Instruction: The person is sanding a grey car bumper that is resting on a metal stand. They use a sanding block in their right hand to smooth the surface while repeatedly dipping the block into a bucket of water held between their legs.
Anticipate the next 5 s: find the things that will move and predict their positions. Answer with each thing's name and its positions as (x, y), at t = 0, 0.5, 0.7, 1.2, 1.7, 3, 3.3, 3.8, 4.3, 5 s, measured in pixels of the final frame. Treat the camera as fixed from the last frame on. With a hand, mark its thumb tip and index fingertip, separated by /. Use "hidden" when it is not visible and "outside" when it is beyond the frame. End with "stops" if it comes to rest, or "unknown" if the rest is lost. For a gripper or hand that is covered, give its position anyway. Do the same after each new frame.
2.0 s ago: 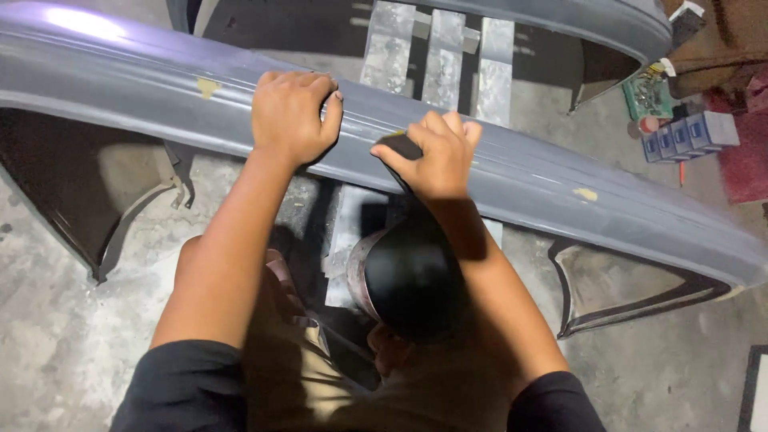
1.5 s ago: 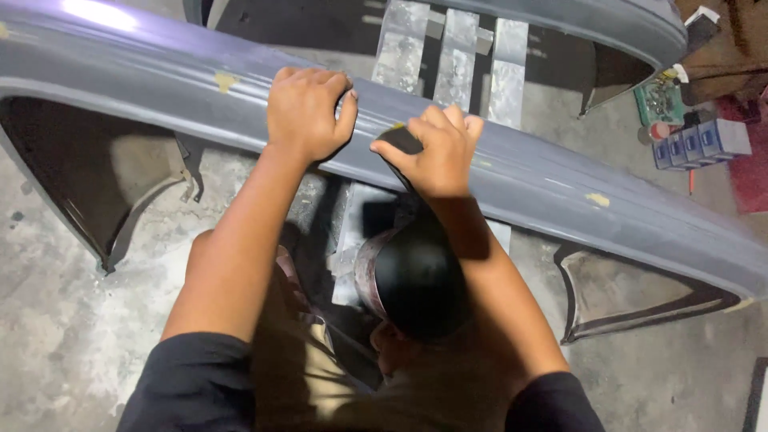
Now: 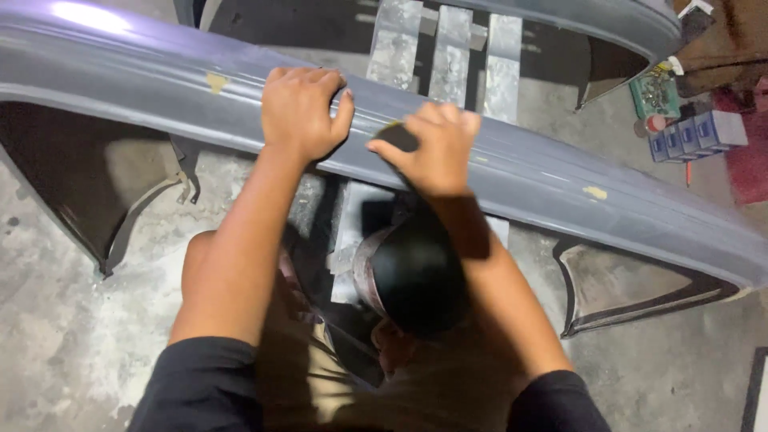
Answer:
yellow sanding block wrapped in dark sandpaper: (401, 139) (393, 137) (439, 152) (463, 162) (474, 162) (412, 148) (410, 145) stops
left hand: (347, 95)/(339, 93) (347, 94)/(338, 93) (359, 102)/(343, 90) (382, 158)/(357, 96) (388, 157)/(366, 93) (372, 110)/(365, 94) stops
right hand: (364, 149)/(410, 146) (363, 147)/(404, 141) (403, 152)/(432, 145) (431, 161)/(452, 162) (445, 156)/(457, 156) (386, 150)/(415, 151) (380, 146)/(413, 158) (374, 151)/(400, 153) stops

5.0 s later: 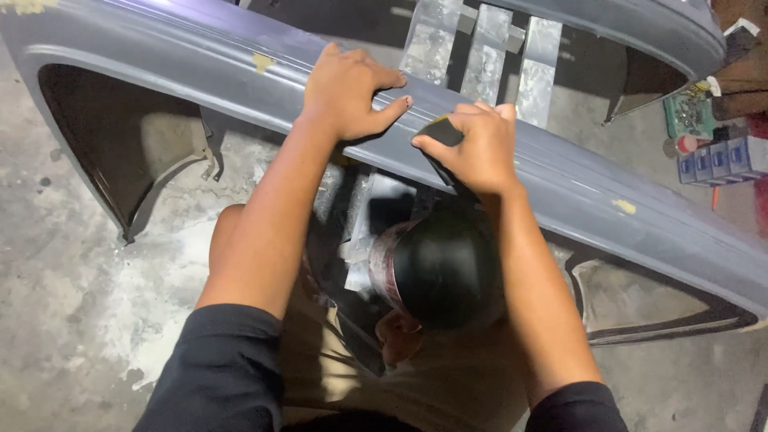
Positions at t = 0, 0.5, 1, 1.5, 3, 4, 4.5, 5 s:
yellow sanding block wrapped in dark sandpaper: (443, 137) (448, 139) (441, 137) (480, 130) (485, 131) (457, 143) (472, 149) (472, 148)
left hand: (410, 102)/(405, 83) (411, 102)/(407, 84) (409, 103)/(404, 85) (424, 146)/(403, 83) (408, 143)/(407, 84) (433, 108)/(402, 90) stops
right hand: (410, 139)/(437, 144) (413, 142)/(439, 145) (408, 141)/(438, 144) (458, 110)/(473, 116) (462, 120)/(473, 122) (434, 149)/(459, 146) (441, 150)/(482, 155) (439, 151)/(480, 156)

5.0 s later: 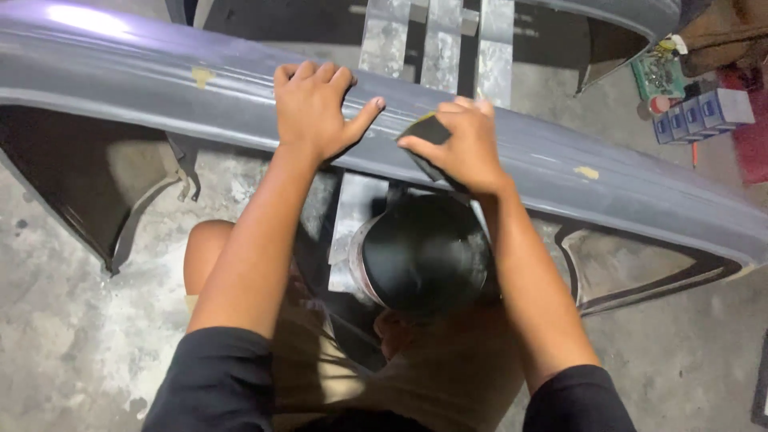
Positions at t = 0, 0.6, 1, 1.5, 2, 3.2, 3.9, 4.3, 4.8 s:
yellow sanding block wrapped in dark sandpaper: (427, 136) (435, 137) (419, 134) (433, 141) (415, 137) (436, 138) (414, 132) (414, 137) (496, 123)
left hand: (382, 100)/(350, 90) (385, 101)/(351, 90) (388, 100)/(349, 93) (386, 99)/(349, 94) (386, 99)/(348, 94) (388, 97)/(350, 96) (387, 96)/(349, 95) (383, 98)/(353, 94) (400, 140)/(369, 91)
right hand: (395, 143)/(436, 142) (403, 146)/(439, 146) (395, 142)/(424, 143) (402, 145)/(437, 147) (392, 142)/(425, 145) (402, 145)/(426, 146) (389, 142)/(416, 141) (387, 141)/(424, 140) (494, 86)/(494, 107)

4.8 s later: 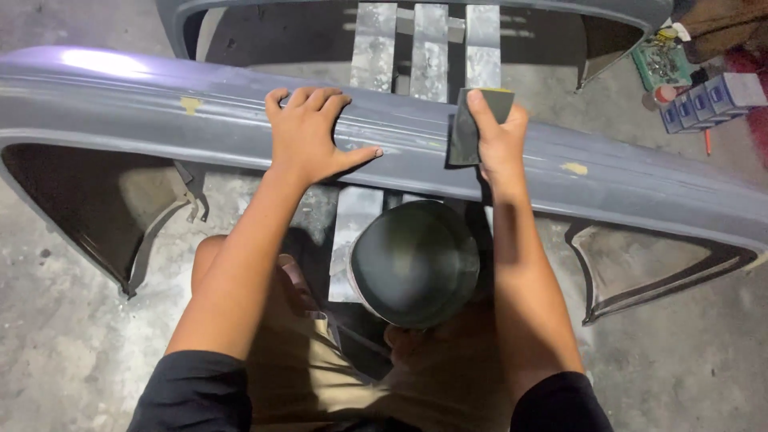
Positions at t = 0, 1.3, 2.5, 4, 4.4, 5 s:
yellow sanding block wrapped in dark sandpaper: (478, 122) (474, 127) (432, 147) (415, 143) (386, 135) (384, 137)
left hand: (382, 147)/(349, 102) (378, 152)/(355, 102) (367, 149)/(353, 102) (361, 142)/(353, 101) (345, 144)/(347, 95) (347, 153)/(336, 115)
right hand: (471, 87)/(474, 107) (468, 97)/(484, 126) (405, 150)/(431, 153) (388, 147)/(409, 147) (357, 142)/(378, 141) (359, 146)/(388, 141)

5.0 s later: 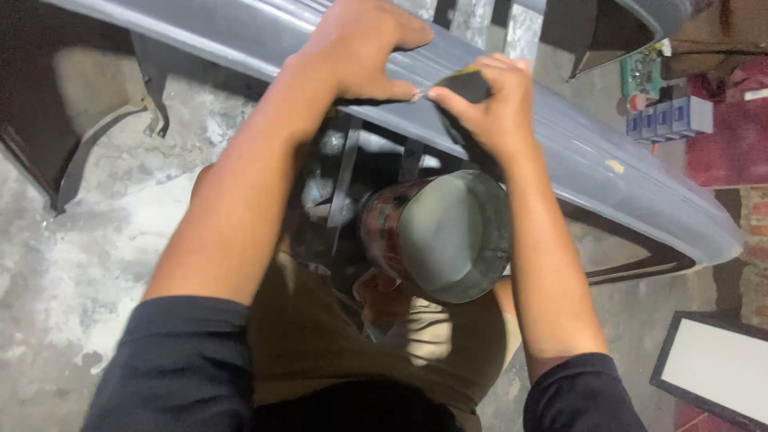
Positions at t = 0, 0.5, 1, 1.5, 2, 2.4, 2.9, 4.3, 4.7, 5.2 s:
yellow sanding block wrapped in dark sandpaper: (463, 92) (472, 100) (477, 99) (461, 89) (473, 94) (464, 85) (469, 92) (474, 101) (459, 91) (475, 103)
left hand: (413, 99)/(412, 50) (411, 109)/(434, 35) stops
right hand: (431, 95)/(465, 97) (434, 97)/(475, 103) (435, 101)/(470, 100) (431, 98)/(461, 92) (433, 98)/(471, 94) (430, 96)/(488, 85) (431, 101)/(465, 100) (438, 97)/(466, 102) (430, 92)/(455, 90) (441, 93)/(467, 99)

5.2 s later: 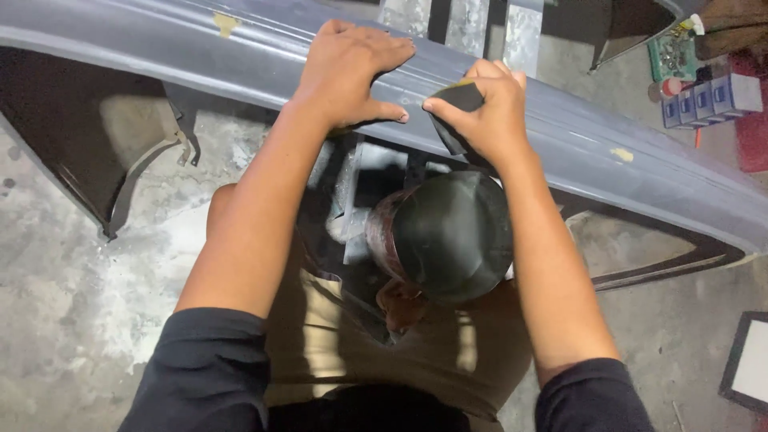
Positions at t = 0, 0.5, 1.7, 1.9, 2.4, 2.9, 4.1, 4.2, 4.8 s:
yellow sanding block wrapped in dark sandpaper: (457, 107) (456, 103) (533, 106) (536, 108) (528, 109) (526, 100) (477, 101) (451, 99) (462, 99)
left hand: (405, 120)/(415, 48) (407, 119)/(415, 48) (421, 102)/(405, 43) (412, 101)/(401, 46) (418, 107)/(404, 47) (399, 95)/(406, 46) (395, 50)/(388, 53) (396, 48)/(386, 54) (388, 46)/(379, 55)
right hand: (423, 101)/(450, 104) (420, 103)/(442, 103) (522, 74)/(536, 97) (524, 75)/(534, 96) (515, 83)/(527, 98) (520, 90)/(532, 77) (442, 108)/(480, 101) (424, 103)/(463, 94) (427, 108)/(468, 97)

